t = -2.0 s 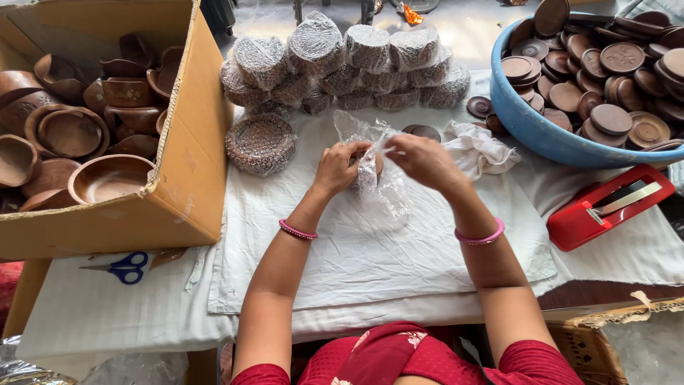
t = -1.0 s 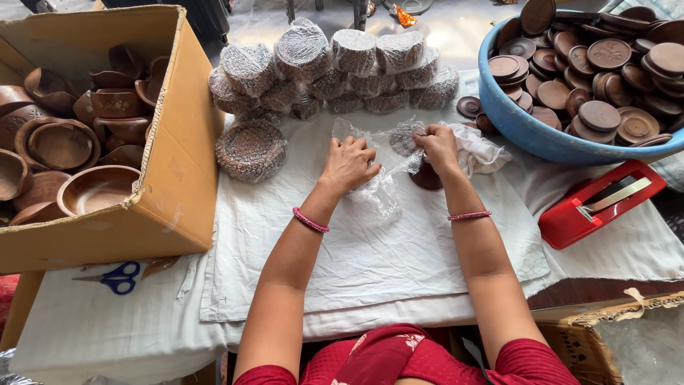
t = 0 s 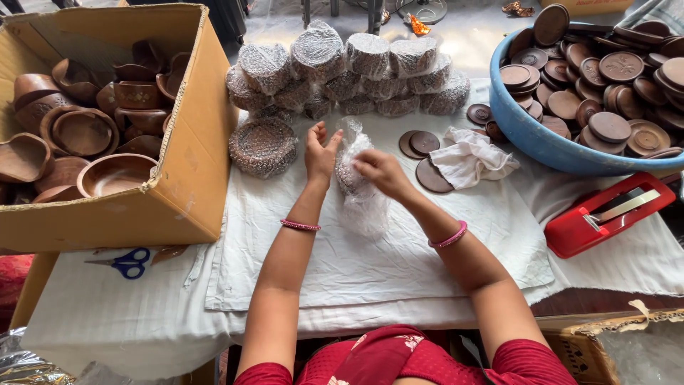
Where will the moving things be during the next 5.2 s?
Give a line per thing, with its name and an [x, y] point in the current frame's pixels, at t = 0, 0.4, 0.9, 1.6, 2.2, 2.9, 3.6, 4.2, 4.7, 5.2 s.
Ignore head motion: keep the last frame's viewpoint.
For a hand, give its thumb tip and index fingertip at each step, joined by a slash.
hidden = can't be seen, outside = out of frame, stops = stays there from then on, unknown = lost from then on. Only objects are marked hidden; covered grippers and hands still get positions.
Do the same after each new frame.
bubble-wrapped round wooden piece: [357, 173] [358, 157] [358, 178] [362, 185] [365, 176] [359, 173] [365, 176] stops
left hand: [341, 130]/[324, 124] [362, 145]/[357, 140] [359, 152]/[356, 145] [361, 164]/[349, 144] [347, 167]/[356, 142] [363, 170]/[358, 135] [365, 169]/[371, 162] [361, 164]/[361, 163] [378, 173]/[365, 162] [376, 190]/[368, 146]
right hand: [359, 161]/[355, 162] [349, 190]/[343, 178] [363, 158]/[369, 125] [366, 171]/[371, 167] [362, 163]/[390, 144] [362, 171]/[364, 161] [376, 158]/[376, 154] [371, 152]/[376, 148] [365, 135]/[366, 134] [373, 185]/[370, 182]

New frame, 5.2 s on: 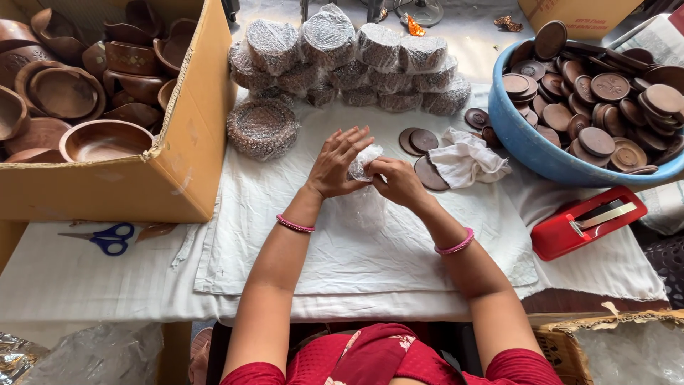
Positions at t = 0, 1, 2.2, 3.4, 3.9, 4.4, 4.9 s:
left hand: [374, 183]/[371, 138] [360, 200]/[368, 160] [361, 164]/[354, 151] [357, 141]/[358, 149] [364, 150]/[362, 151] [355, 145]/[356, 145] [364, 146]/[355, 144]
right hand: [372, 178]/[370, 174] [382, 177]/[372, 170] [375, 163]/[380, 153] [364, 152]/[372, 141] [373, 143]/[367, 145] [369, 142]/[375, 139] [372, 148]/[364, 140]

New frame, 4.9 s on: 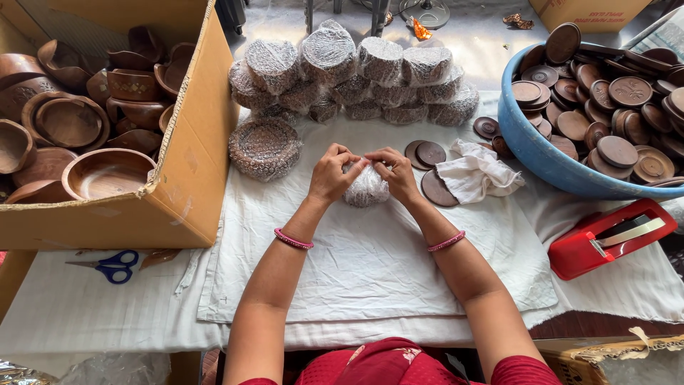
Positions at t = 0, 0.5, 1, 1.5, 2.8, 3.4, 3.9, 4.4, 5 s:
left hand: [366, 163]/[357, 160] [368, 166]/[358, 166] [363, 165]/[363, 160] [364, 163]/[357, 157] [357, 153]/[348, 151] [362, 162]/[351, 152] [361, 162]/[356, 159] [364, 163]/[358, 152] [378, 191]/[361, 156]
right hand: [375, 164]/[367, 155] [369, 155]/[368, 158] [388, 160]/[388, 167] [379, 172]/[381, 173] [369, 173]/[362, 158] [368, 173]/[366, 161] [372, 173]/[359, 158] [369, 168]/[361, 152] [393, 183]/[403, 152]

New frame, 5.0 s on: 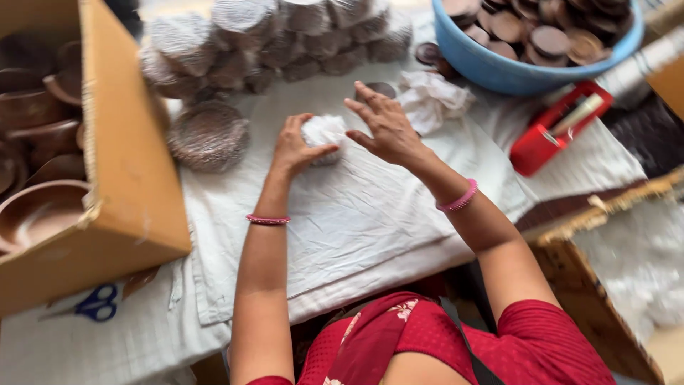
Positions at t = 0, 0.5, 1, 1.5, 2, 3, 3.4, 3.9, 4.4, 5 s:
red tape dispenser: [559, 127] [564, 125] [568, 127] [573, 130] [589, 131] [592, 128] [591, 129] [594, 129] [590, 125] [584, 131]
left hand: [336, 147]/[309, 116] [343, 146]/[314, 114] [342, 145]/[314, 116] [345, 144]/[316, 114] [345, 142]/[316, 112] [348, 141]/[320, 112] [349, 142]/[321, 112] [351, 142]/[322, 112] [350, 139]/[321, 108] [343, 143]/[316, 114]
right hand: [348, 135]/[349, 101] [541, 139]/[567, 137] [555, 138]/[581, 146] [561, 143]/[596, 153] [602, 140]/[600, 144] [606, 162]/[596, 170] [598, 161]/[588, 165] [603, 159]/[593, 161] [572, 170]/[571, 177] [379, 143]/[389, 93]

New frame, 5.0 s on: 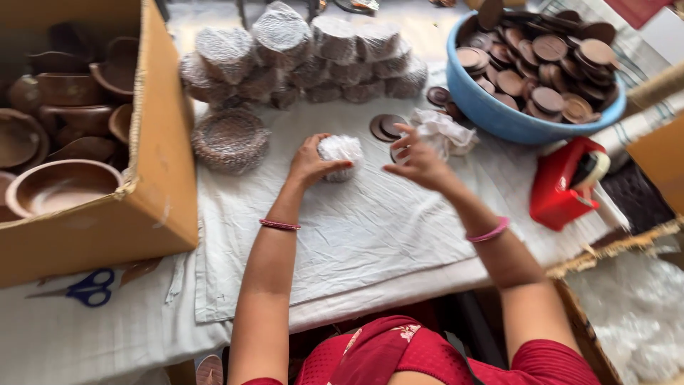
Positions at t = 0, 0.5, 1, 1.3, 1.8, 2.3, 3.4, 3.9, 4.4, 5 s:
bubble-wrapped round wooden piece: [340, 156] [342, 154] [333, 143] [339, 145] [332, 141] [326, 140] stops
left hand: [350, 165]/[327, 136] [325, 140]/[316, 147] [332, 169]/[324, 161] [329, 164]/[325, 153] [332, 161]/[336, 141] [334, 160]/[333, 140] [332, 160]/[338, 142] [339, 155]/[336, 145] [337, 161]/[336, 149] [313, 137]/[306, 124]
right hand: [384, 168]/[397, 125] [354, 170]/[365, 108] [356, 135]/[354, 90] [344, 171]/[350, 117] [346, 156]/[344, 120] [345, 144]/[345, 152] [336, 144]/[345, 160] [335, 159]/[337, 165] [335, 162]/[356, 157] [335, 150]/[347, 147]

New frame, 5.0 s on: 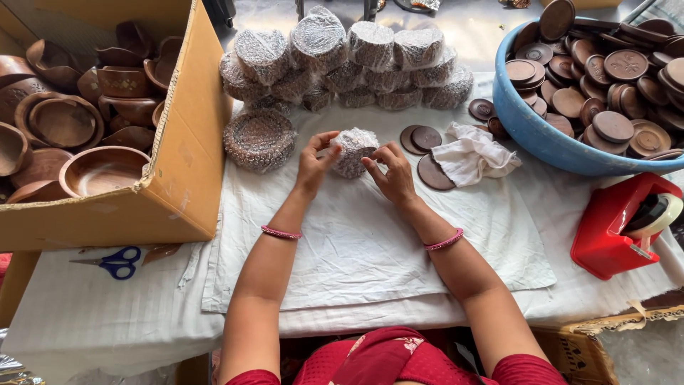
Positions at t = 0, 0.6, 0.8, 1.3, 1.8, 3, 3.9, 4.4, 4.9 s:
bubble-wrapped round wooden piece: [354, 152] [354, 163] [356, 163] [316, 14] [292, 10] [294, 14] [276, 11] [256, 20] [248, 27]
left hand: [341, 147]/[337, 133] [343, 150]/[343, 145] [338, 141]/[338, 150] [350, 137]/[349, 149] [356, 140]/[347, 158] [355, 142]/[349, 152] [292, 48]/outside [267, 55]/[229, 4] [150, 44]/[114, 1]
right hand: [362, 162]/[375, 160] [346, 194]/[363, 136] [352, 190]/[366, 134] [301, 41]/outside [280, 49]/outside [335, 125]/[338, 104] [335, 165]/[339, 158] [338, 167]/[342, 160] [339, 171]/[342, 163]

